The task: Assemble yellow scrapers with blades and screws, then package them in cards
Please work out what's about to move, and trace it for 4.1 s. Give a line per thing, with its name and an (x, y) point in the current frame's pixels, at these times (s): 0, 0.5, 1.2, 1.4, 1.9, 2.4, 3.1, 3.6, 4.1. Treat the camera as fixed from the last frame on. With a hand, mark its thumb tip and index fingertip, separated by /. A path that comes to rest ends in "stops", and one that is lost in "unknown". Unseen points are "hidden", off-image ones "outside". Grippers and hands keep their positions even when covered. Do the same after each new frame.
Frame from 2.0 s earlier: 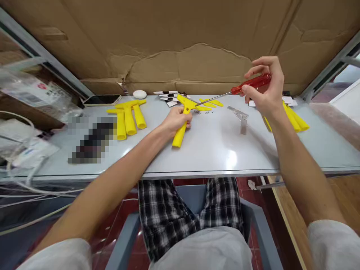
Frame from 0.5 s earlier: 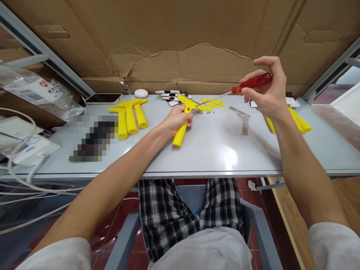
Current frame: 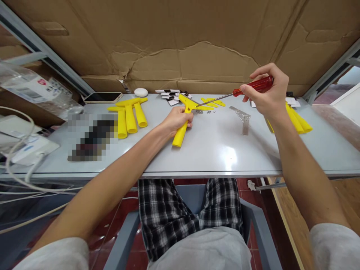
yellow scraper: (183, 121) (184, 120) (184, 121) (184, 121) (184, 119) (187, 121) (191, 120) (197, 128) (201, 130)
red-handled screwdriver: (237, 92) (235, 93) (236, 92) (235, 93) (252, 78) (237, 96) (234, 105) stops
left hand: (194, 121)/(189, 114) (197, 118)/(188, 112) (198, 119)/(189, 113) (196, 119)/(189, 114) (196, 118)/(189, 110) (196, 120)/(191, 113) (203, 120)/(199, 104) (210, 122)/(198, 102) (213, 120)/(196, 105)
right hand: (238, 87)/(250, 79) (235, 94)/(246, 81) (237, 91)/(249, 73) (237, 91)/(248, 75) (253, 73)/(268, 75) (236, 96)/(246, 95) (237, 105)/(240, 102) (213, 115)/(214, 106) (213, 120)/(208, 115)

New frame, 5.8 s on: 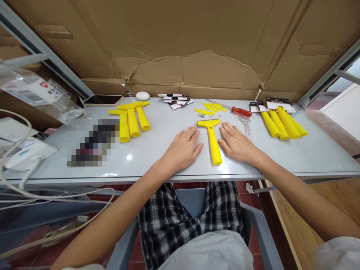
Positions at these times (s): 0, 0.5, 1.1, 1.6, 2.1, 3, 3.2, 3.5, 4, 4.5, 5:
yellow scraper: (213, 141) (213, 141) (213, 141) (213, 141) (214, 143) (192, 133) (194, 130) (201, 137) (205, 141) (211, 143) (212, 143)
left hand: (201, 145)/(201, 134) (202, 146)/(199, 132) (200, 145)/(198, 132) (200, 141)/(198, 134) (219, 133)/(214, 131) (199, 129)/(202, 124) (198, 124)/(200, 113) (207, 132)/(208, 111) (204, 121)/(205, 112) (200, 125)/(198, 123) (189, 121)/(192, 115)
right hand: (218, 140)/(217, 128) (218, 141)/(219, 128) (218, 141)/(219, 128) (219, 140)/(219, 134) (222, 128)/(218, 128) (224, 117)/(221, 118) (225, 115)/(221, 115) (219, 115)/(212, 110) (214, 123)/(208, 120) (215, 119)/(210, 120) (218, 116)/(211, 117)

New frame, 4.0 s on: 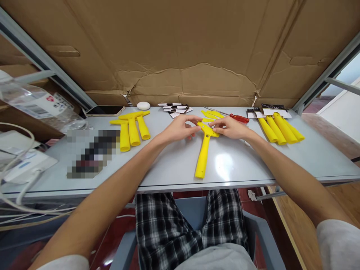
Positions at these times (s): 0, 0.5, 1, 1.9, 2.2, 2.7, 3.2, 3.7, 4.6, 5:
yellow scraper: (204, 149) (211, 150) (211, 150) (211, 150) (212, 149) stops
left hand: (203, 129)/(204, 120) (199, 133)/(198, 130) (189, 129)/(191, 123) (200, 128)/(202, 119) (204, 136)/(210, 130) (202, 136)/(208, 128) (200, 134)/(206, 126) stops
right hand: (213, 130)/(207, 127) (214, 126)/(209, 127) (216, 123)/(210, 124) (219, 125)/(217, 127) (218, 127)/(215, 129) (216, 130)/(214, 132) (222, 129)/(216, 132) (220, 129)/(213, 131) stops

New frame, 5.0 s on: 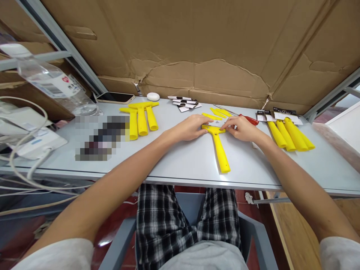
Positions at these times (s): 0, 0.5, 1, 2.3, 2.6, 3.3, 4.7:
yellow scraper: (219, 147) (220, 147) (217, 146) (204, 146) (212, 133) (205, 136) (203, 140)
left hand: (207, 131)/(214, 123) (207, 131)/(213, 124) (196, 127)/(198, 119) (212, 139)/(215, 130) (215, 136)/(220, 132) (220, 125)/(227, 116) (217, 133)/(215, 127)
right hand: (228, 128)/(220, 131) (228, 128)/(219, 131) (237, 121)/(232, 121) (228, 126)/(226, 124) (229, 125)/(223, 126) (230, 124)/(226, 126) (217, 123)/(216, 122)

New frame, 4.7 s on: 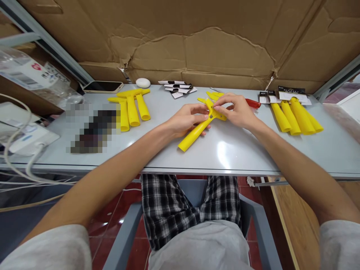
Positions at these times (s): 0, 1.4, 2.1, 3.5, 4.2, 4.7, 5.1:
red-handled screwdriver: (246, 101) (246, 101) (240, 100) (268, 81) (264, 82) (262, 81) (258, 72)
right hand: (213, 108)/(212, 107) (220, 101)/(219, 104) (242, 103)/(241, 99) (277, 67)/(290, 56) (269, 69)/(286, 53) (266, 66)/(279, 52) (263, 65)/(277, 43)

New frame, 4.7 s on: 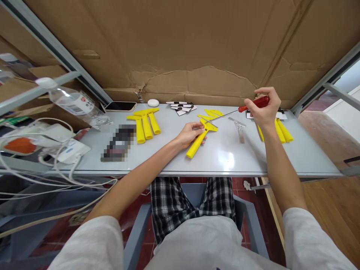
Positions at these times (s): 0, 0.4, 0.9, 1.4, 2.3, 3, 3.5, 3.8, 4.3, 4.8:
red-handled screwdriver: (242, 109) (237, 106) (233, 101) (227, 96) stops
right hand: (244, 100)/(252, 90) (240, 102)/(248, 88) (236, 102)/(242, 85) (233, 100)/(232, 84) (234, 99)/(234, 86) (236, 102)/(234, 82) (236, 102)/(233, 83) (232, 97)/(237, 87) stops

